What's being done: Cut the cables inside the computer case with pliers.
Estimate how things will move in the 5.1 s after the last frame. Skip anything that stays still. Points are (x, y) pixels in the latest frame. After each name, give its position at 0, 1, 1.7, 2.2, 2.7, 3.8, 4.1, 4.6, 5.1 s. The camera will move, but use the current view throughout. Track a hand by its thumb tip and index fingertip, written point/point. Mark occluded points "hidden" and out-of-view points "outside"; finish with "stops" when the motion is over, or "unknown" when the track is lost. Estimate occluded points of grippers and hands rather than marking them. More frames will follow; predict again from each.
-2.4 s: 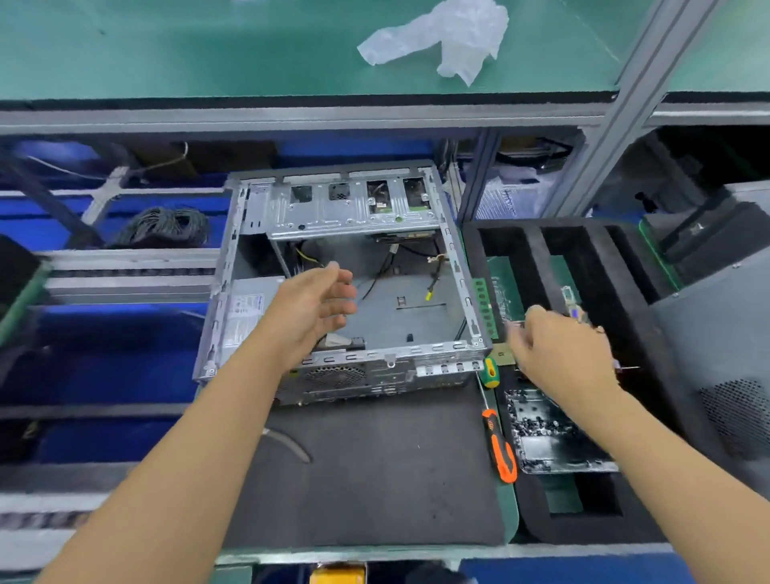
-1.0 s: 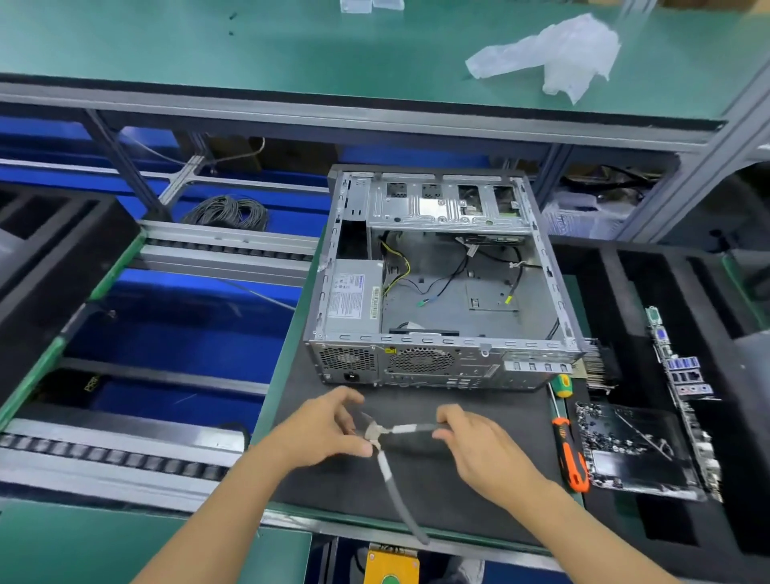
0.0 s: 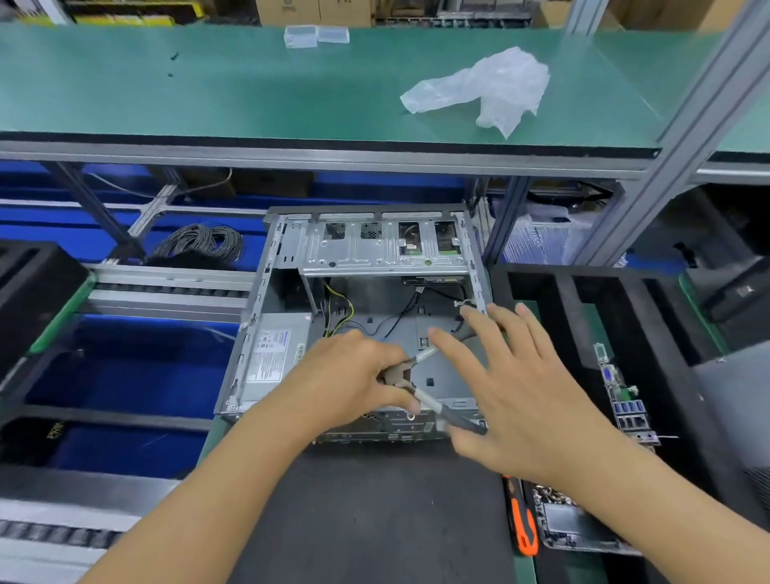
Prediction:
gray-handled cutting pliers: (423, 385) (510, 276) (447, 286) (395, 312) (382, 331) (373, 339) stops
yellow and black cable bundle: (338, 308) (350, 303) (355, 297) (343, 297) (343, 302) stops
left hand: (423, 404)/(377, 383) (369, 319)/(358, 314) (356, 316)/(366, 323) (344, 292)/(345, 306) (339, 298)/(346, 309) (347, 300)/(352, 312) stops
right hand: (450, 430)/(443, 335) (518, 301)/(530, 275) (460, 313)/(471, 286) (402, 328)/(420, 312) (373, 332)/(381, 354) (368, 335)/(378, 369) (369, 334)/(380, 368) (365, 332)/(376, 366) (360, 331)/(377, 364)

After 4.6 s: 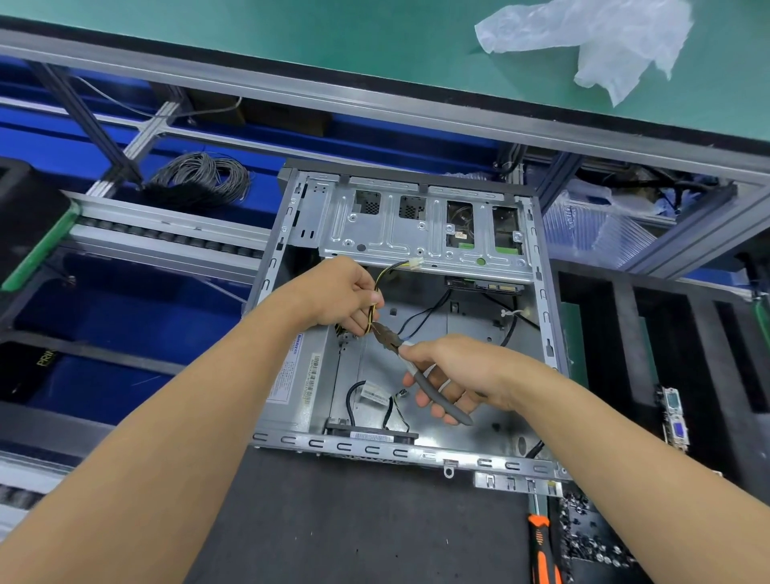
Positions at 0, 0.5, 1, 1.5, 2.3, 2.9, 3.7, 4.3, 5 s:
gray-handled cutting pliers: (415, 366) (411, 364) (410, 362) (408, 364) (407, 358) (411, 345) (410, 291) (403, 284) (448, 291)
yellow and black cable bundle: (373, 306) (370, 305) (371, 304) (370, 304) (370, 305) (368, 303) (366, 299) (368, 299) (392, 297)
right hand: (398, 346)/(406, 385) (391, 342)/(407, 384) (391, 345)/(413, 386) (390, 346)/(404, 388) (386, 342)/(413, 384) (398, 344)/(432, 356) (372, 316)/(391, 305) (373, 314)/(383, 305) (426, 304)/(423, 306)

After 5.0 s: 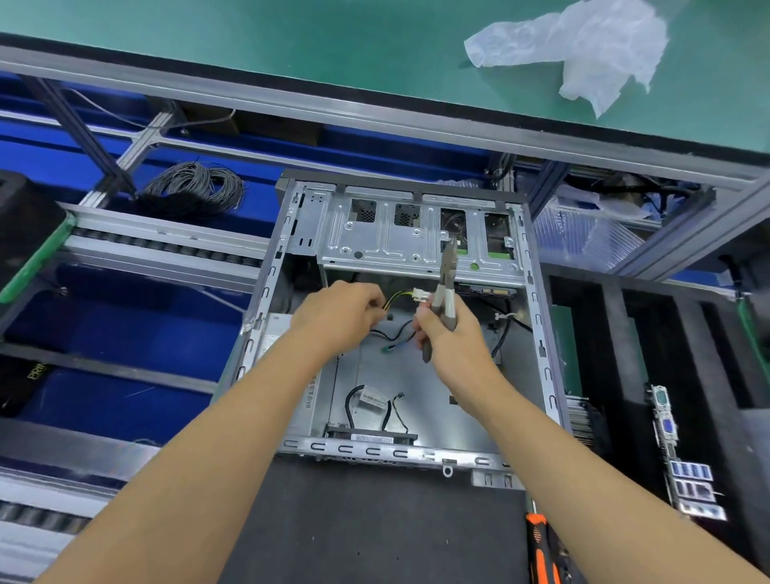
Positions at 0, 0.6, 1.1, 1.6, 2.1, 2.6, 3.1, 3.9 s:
gray-handled cutting pliers: (443, 295) (703, 469) (634, 488) outside (417, 555) (436, 533) (461, 541) (461, 541)
yellow and black cable bundle: (389, 302) (372, 306) stops
open metal computer case: (399, 325) (399, 325) (399, 325) (399, 325) (399, 325) (399, 325) (399, 325) (406, 311)
left hand: (383, 305)/(379, 312) (426, 331)/(425, 333) (482, 396)/(489, 401) (474, 417)/(493, 416) (414, 459)/(430, 443) (394, 468)/(412, 454) (365, 453)/(279, 394) (363, 406)/(246, 338)
right hand: (422, 308)/(419, 310) (665, 469)/(675, 466) (615, 493)/(619, 489) outside/(565, 578) (403, 568)/(414, 509) (425, 544)/(439, 500) (470, 503)/(517, 485) (514, 444)/(538, 416)

